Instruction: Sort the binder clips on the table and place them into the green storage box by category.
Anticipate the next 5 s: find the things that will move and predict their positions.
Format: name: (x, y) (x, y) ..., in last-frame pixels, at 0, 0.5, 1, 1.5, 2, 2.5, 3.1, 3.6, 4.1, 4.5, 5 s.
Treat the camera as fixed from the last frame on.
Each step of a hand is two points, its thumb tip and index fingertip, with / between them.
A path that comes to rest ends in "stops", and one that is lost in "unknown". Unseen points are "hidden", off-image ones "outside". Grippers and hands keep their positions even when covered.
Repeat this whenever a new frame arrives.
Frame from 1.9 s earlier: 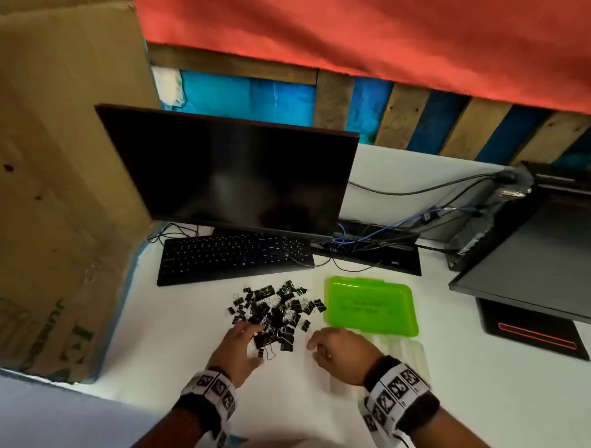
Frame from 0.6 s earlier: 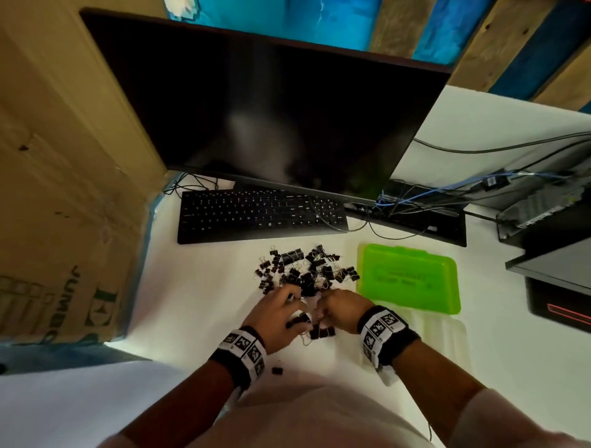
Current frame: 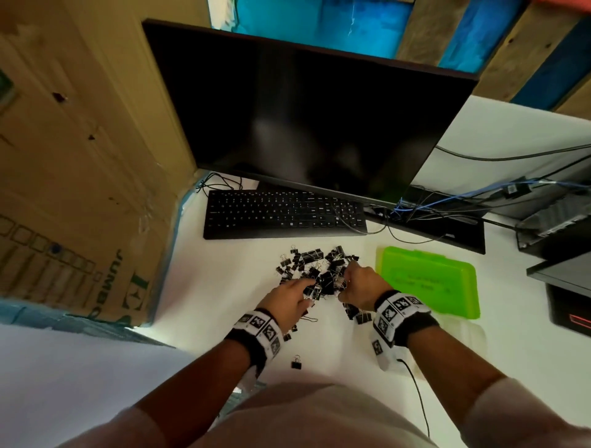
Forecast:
large black binder clip: hidden hidden hidden (232, 287) (220, 278) stops
large black binder clip: hidden hidden (348, 274) (255, 288) (240, 289) stops
large black binder clip: hidden hidden hidden (267, 305) (248, 317) (248, 317) (248, 317) (243, 311) stops
large black binder clip: hidden hidden hidden hidden hidden hidden (313, 279) (265, 301) stops
left hand: (312, 297)/(316, 279) (308, 264)/(317, 254) (318, 257)/(316, 258) (226, 291)/(223, 294) (220, 310)/(213, 286) (298, 365)/(303, 316) (304, 308)/(293, 274) (256, 334)/(241, 282) (317, 313)/(313, 265) (327, 294)/(324, 255) (330, 270)/(326, 263)
right hand: (341, 294)/(347, 280) (344, 288)/(337, 287) (360, 273)/(353, 268) (261, 291)/(257, 289) (263, 302)/(260, 301) (328, 297)/(312, 291) (319, 271)/(312, 269) (274, 305)/(262, 284) (359, 268)/(356, 248) (360, 267)/(345, 258) (351, 280)/(348, 280)

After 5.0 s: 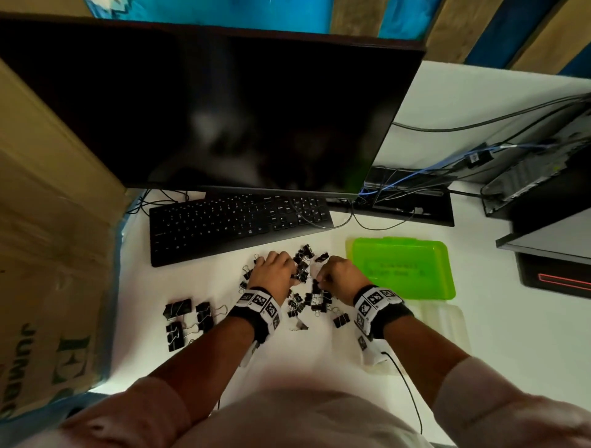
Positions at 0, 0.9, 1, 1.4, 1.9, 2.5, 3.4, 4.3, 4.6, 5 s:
left hand: (300, 277)/(294, 269) (306, 273)/(308, 249) (311, 274)/(318, 253) (323, 270)/(329, 268) (286, 275)/(289, 269) (276, 361)/(277, 350) (297, 277)/(301, 266) (289, 267)/(285, 263) (279, 266)/(286, 258) (284, 269)/(281, 258)
right hand: (322, 284)/(320, 284) (325, 295)/(326, 291) (328, 289)/(331, 292) (341, 280)/(343, 263) (335, 273)/(330, 272) (296, 369)/(291, 368) (327, 269)/(320, 263) (325, 263)/(318, 262) (329, 262)/(316, 249) (316, 270)/(308, 262)

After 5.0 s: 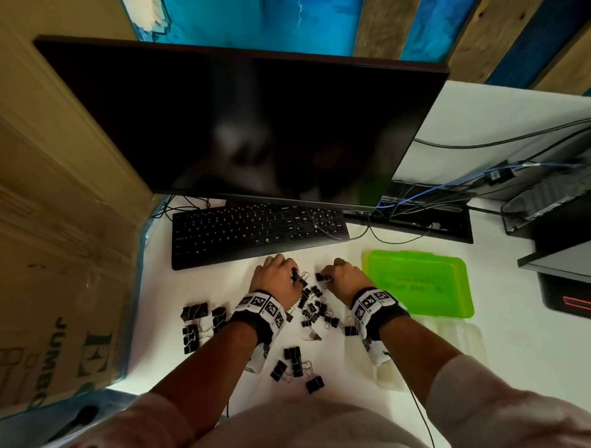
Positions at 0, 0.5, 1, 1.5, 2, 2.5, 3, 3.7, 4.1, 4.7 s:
large black binder clip: (250, 335) (250, 335) (250, 335) (250, 335) (250, 335) (250, 335) (232, 333) stops
medium black binder clip: (351, 331) (351, 331) (351, 331) (351, 331) (351, 331) (352, 332) (338, 343) hidden hidden hidden
left hand: (299, 278)/(296, 268) (307, 272)/(315, 272) (310, 289)/(309, 290) (288, 349)/(291, 333) (273, 362)/(294, 342) (256, 347)/(280, 312) (267, 332)/(275, 319) (290, 341)/(302, 329) (286, 326)/(282, 296) (316, 346)/(319, 331)
right hand: (331, 281)/(322, 273) (337, 276)/(334, 273) (347, 288)/(330, 273) (331, 296)/(326, 295) (322, 375)/(315, 367) (361, 321)/(340, 311) (345, 329)/(332, 328) (344, 335)/(324, 336) (356, 309)/(339, 301) (345, 323)/(326, 324)

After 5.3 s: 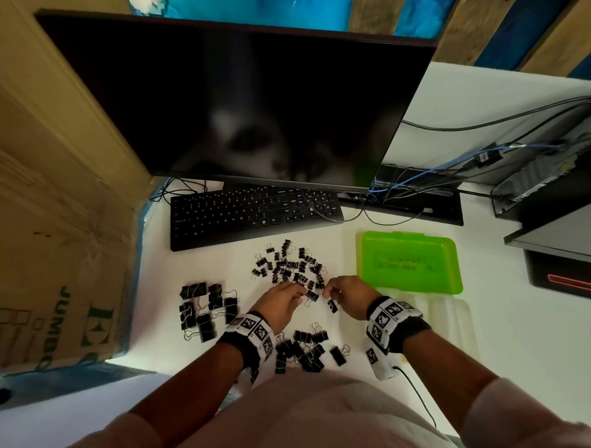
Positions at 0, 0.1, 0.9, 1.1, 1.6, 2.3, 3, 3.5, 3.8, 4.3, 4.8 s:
left hand: (300, 296)/(306, 289) (305, 302)/(310, 288) (275, 317)/(276, 296) (286, 315)/(282, 294) (286, 278)/(283, 262) (264, 276)/(258, 252) (297, 259)/(310, 249) (303, 256)/(313, 252) (296, 244)/(304, 242) (272, 284)/(282, 284) (306, 257)/(319, 247)
right hand: (343, 293)/(325, 298) (344, 294)/(327, 297) (288, 307)/(275, 294) (290, 305)/(275, 289) (326, 276)/(312, 269) (294, 291)/(283, 289) (325, 255)/(319, 250) (333, 258)/(320, 252) (328, 259)/(324, 259) (301, 272)/(301, 281) (355, 265)/(342, 264)

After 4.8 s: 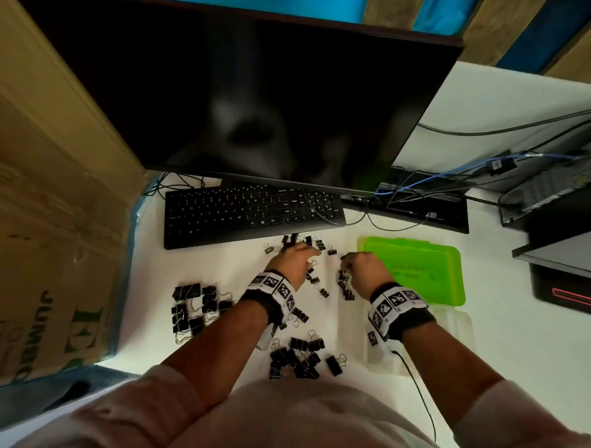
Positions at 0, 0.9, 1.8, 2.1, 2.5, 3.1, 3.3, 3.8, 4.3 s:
left hand: (306, 261)/(319, 251) (282, 268)/(280, 262) (320, 260)/(313, 256) (324, 269)/(326, 261) (311, 276)/(329, 272) (280, 292)/(281, 286) (276, 266)/(273, 247) (293, 287)/(289, 237) (302, 276)/(315, 245)
right hand: (357, 272)/(343, 270) (327, 253)/(312, 236) (340, 255)/(334, 255) (354, 246)/(346, 240) (344, 267)/(335, 267) (304, 304)/(296, 303) (331, 273)/(318, 270) (324, 262)/(323, 261) (342, 272)/(335, 269)

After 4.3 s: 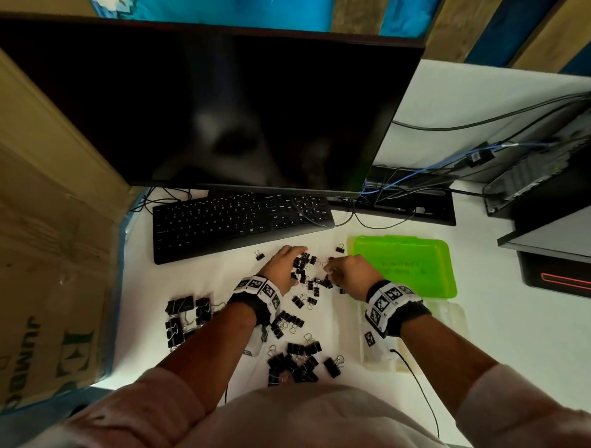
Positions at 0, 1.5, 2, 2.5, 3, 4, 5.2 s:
bunch of small black binder clips: hidden hidden hidden hidden hidden (323, 281) (344, 276)
left hand: (294, 281)/(305, 249) (280, 291)/(278, 294) (305, 314)/(301, 312) (295, 288)/(289, 255) (298, 295)/(307, 251) (306, 291)/(297, 238) (300, 293)/(306, 278)
right hand: (333, 273)/(325, 271) (330, 298)/(312, 304) (331, 302)/(311, 291) (355, 259)/(341, 252) (327, 291)/(317, 297) (347, 260)/(333, 238) (341, 289)/(334, 275)

